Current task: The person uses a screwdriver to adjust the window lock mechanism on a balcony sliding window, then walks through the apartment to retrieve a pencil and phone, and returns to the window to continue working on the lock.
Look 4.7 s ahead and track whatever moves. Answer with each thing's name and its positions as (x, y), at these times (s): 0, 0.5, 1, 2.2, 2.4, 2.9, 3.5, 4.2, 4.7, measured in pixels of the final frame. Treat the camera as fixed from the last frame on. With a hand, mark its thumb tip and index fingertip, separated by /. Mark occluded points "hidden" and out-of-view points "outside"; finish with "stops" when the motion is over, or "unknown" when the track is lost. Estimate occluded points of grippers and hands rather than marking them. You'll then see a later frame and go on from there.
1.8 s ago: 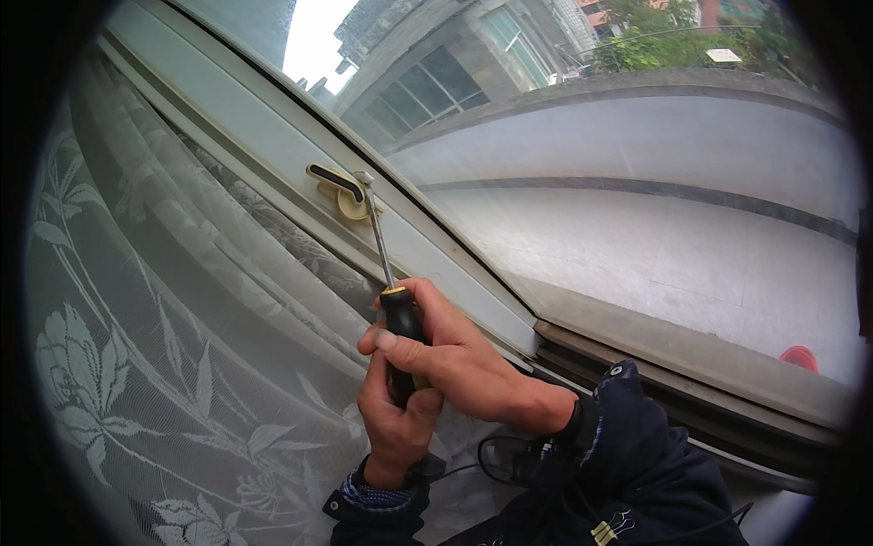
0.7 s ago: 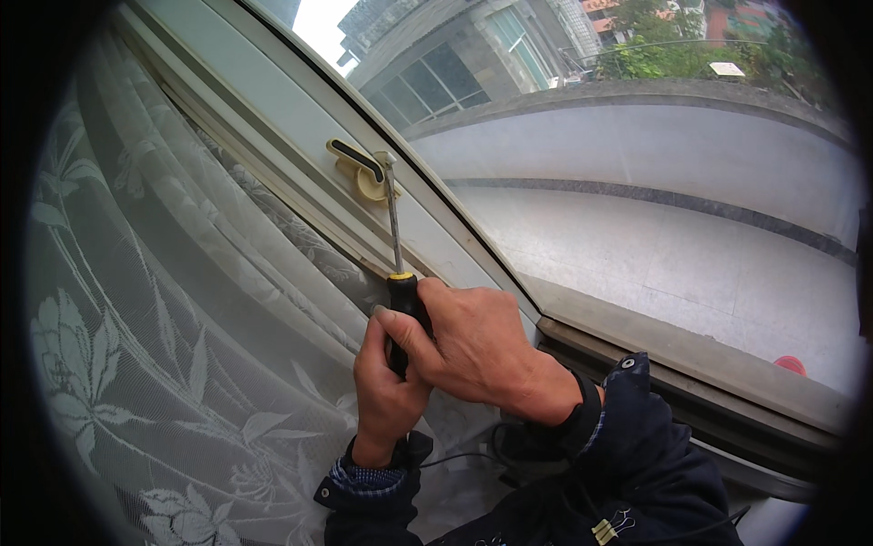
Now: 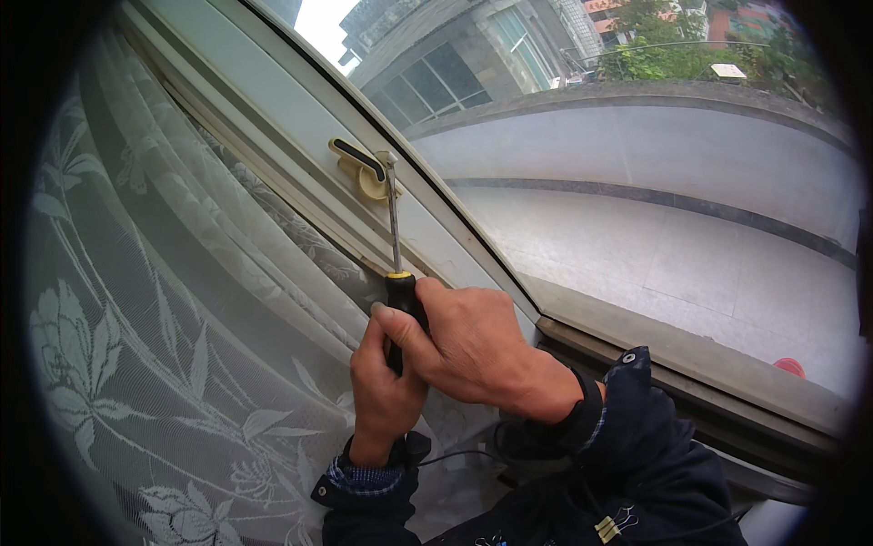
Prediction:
black and yellow flathead screwdriver: (400, 283) (386, 276) (361, 271) (390, 275) (387, 273) (369, 260) (376, 263) (393, 259) (386, 253)
left hand: (424, 328)/(411, 318) (424, 342)/(387, 340) (375, 322)/(355, 307) (433, 349)/(402, 328) (430, 352)/(405, 331) (375, 345)/(377, 338) (379, 343)/(386, 352) (431, 317)/(376, 370) (405, 332)/(382, 359)
right hand: (386, 311)/(431, 319) (368, 305)/(403, 326) (342, 287)/(372, 316) (385, 286)/(406, 328) (385, 283)/(410, 336) (350, 260)/(360, 340) (356, 256)/(361, 340) (402, 235)/(396, 332) (385, 248)/(388, 330)

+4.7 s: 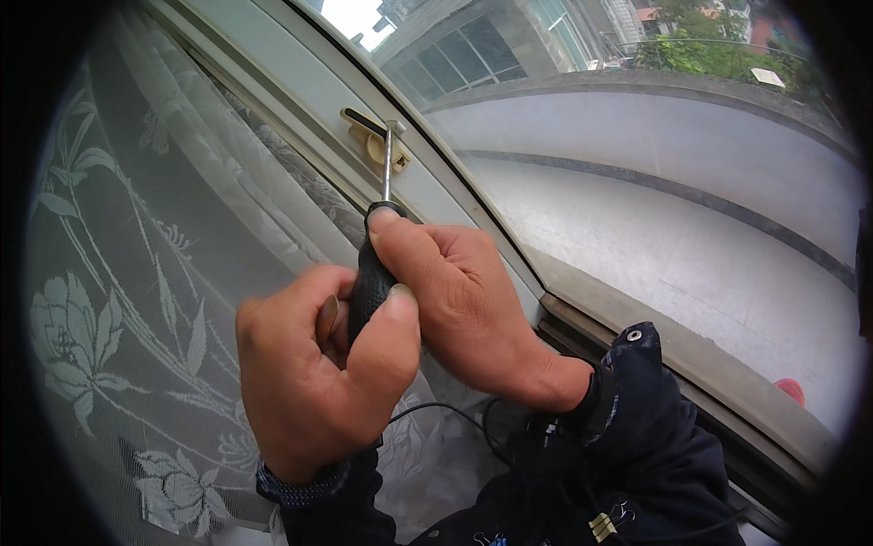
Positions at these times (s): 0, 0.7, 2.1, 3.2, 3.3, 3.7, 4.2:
black and yellow flathead screwdriver: (383, 218) (388, 222) (406, 248) (389, 240) (388, 237) (382, 234) (382, 231)
left hand: (394, 297)/(372, 322) (396, 296)/(378, 315) (433, 323)/(400, 279) (409, 300)/(373, 263) (404, 298)/(371, 260) (401, 296)/(366, 259) (398, 293)/(366, 257)
right hand: (383, 214)/(381, 294) (387, 222)/(400, 301) (384, 274)/(426, 276) (373, 228)/(396, 256) (372, 225)/(392, 251) (369, 224)/(381, 240) (368, 212)/(386, 244)

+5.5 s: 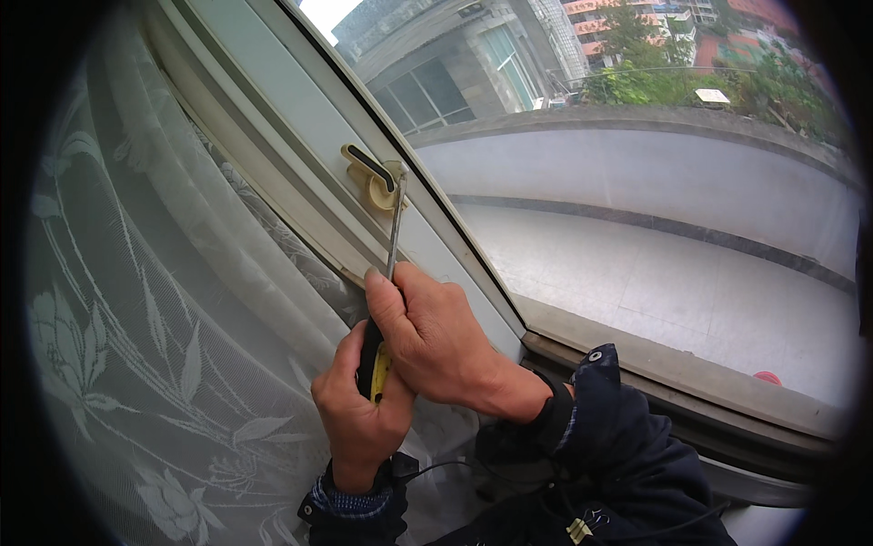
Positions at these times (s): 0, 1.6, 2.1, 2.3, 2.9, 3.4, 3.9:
black and yellow flathead screwdriver: (386, 289) (694, 395) (661, 357) (659, 357) (631, 378) (535, 403) (460, 418)
sliding glass window pane: (628, 191) (682, 202) (677, 208) (674, 211) (666, 221) (638, 249) (494, 238)
left hand: (407, 355)/(369, 316) (680, 425)/(685, 396) (662, 380)/(662, 347) (664, 378)/(662, 344) (641, 401)/(630, 369) (566, 429)/(552, 400) (492, 441)/(474, 410)

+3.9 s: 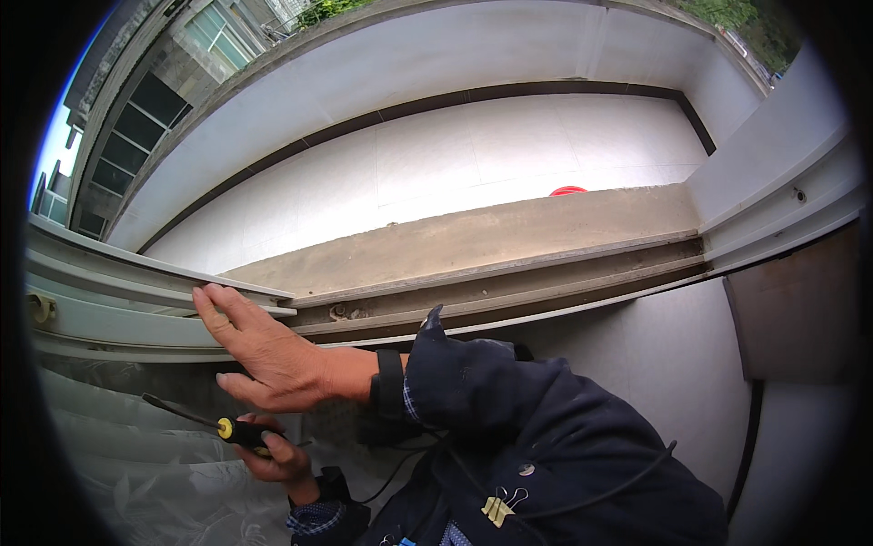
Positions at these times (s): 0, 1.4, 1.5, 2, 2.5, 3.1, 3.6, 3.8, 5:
black and yellow flathead screwdriver: (229, 430) (296, 395) (297, 394) (317, 376) (481, 357) (603, 375) (744, 395) (767, 403) (787, 230)
sliding glass window pane: (123, 270) (143, 284) stops
left hand: (263, 434)/(241, 412) (316, 412)/(305, 399) (317, 411)/(306, 398) (340, 397)/(327, 384) (491, 386)/(465, 357) (580, 419)/(574, 363) (724, 407)/(724, 377) (754, 406)/(760, 388) (787, 228)/(778, 223)
right hand: (230, 377)/(200, 289) (352, 302)/(354, 310) (350, 300)/(351, 306) (392, 184)/(391, 136) (477, 385)/(476, 363) (608, 392)/(611, 371) (757, 411)/(753, 403) (777, 413)/(771, 409) (793, 233)/(787, 234)

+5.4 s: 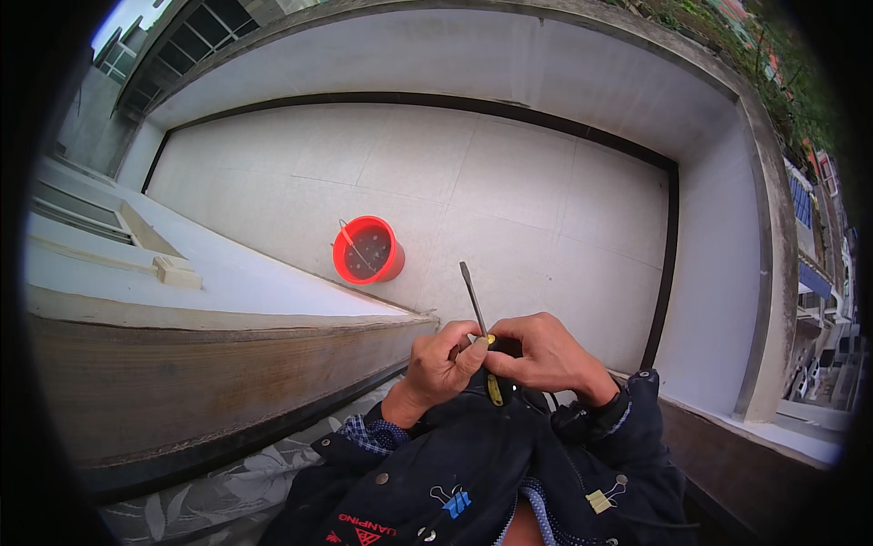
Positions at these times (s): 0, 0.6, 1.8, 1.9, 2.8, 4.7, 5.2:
black and yellow flathead screwdriver: (488, 343) (399, 254) (268, 171) (244, 177) (179, 283) hidden hidden
left hand: (486, 344)/(478, 329) (363, 255)/(379, 253) (245, 218)/(260, 207) (244, 230)/(255, 221) (267, 228)/(280, 227) (538, 409)/(539, 402) (537, 481)/(536, 473)
right hand: (488, 356)/(499, 350) (394, 263)/(400, 272) (274, 182)/(274, 181) (248, 187)/(249, 186) (184, 277)/(173, 288) (509, 407)/(506, 411) (515, 474)/(513, 472)

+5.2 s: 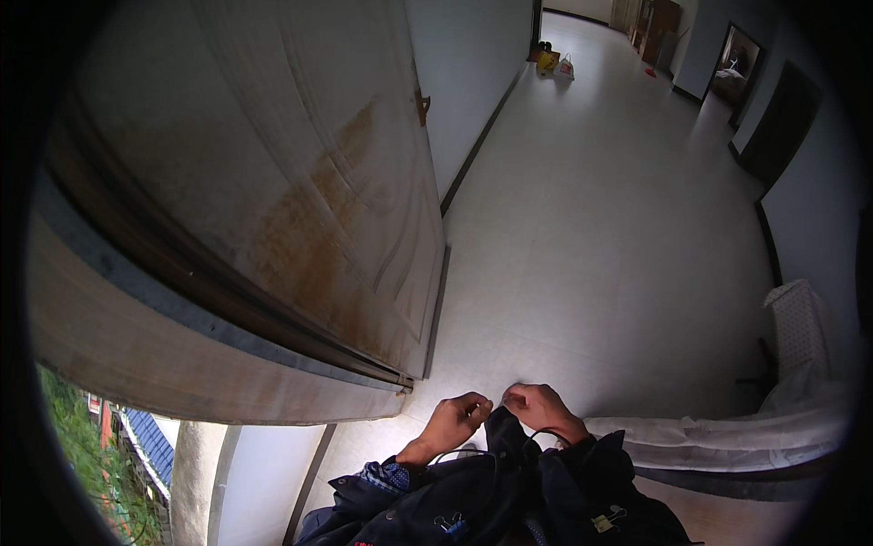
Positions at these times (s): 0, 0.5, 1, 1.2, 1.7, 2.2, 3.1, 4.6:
left hand: (488, 406)/(486, 407) (519, 279)/(514, 285) (590, 198)/(584, 205) (617, 168)/(612, 175) (661, 159)/(656, 163) (688, 143)/(683, 148) (738, 143)/(734, 146) (755, 135)/(753, 137)
right hand: (505, 400)/(505, 395) (537, 282)/(537, 284) (605, 225)/(602, 231) (632, 204)/(629, 210) (668, 183)/(666, 189) (696, 166)/(694, 171) (740, 154)/(738, 157) (758, 143)/(756, 145)

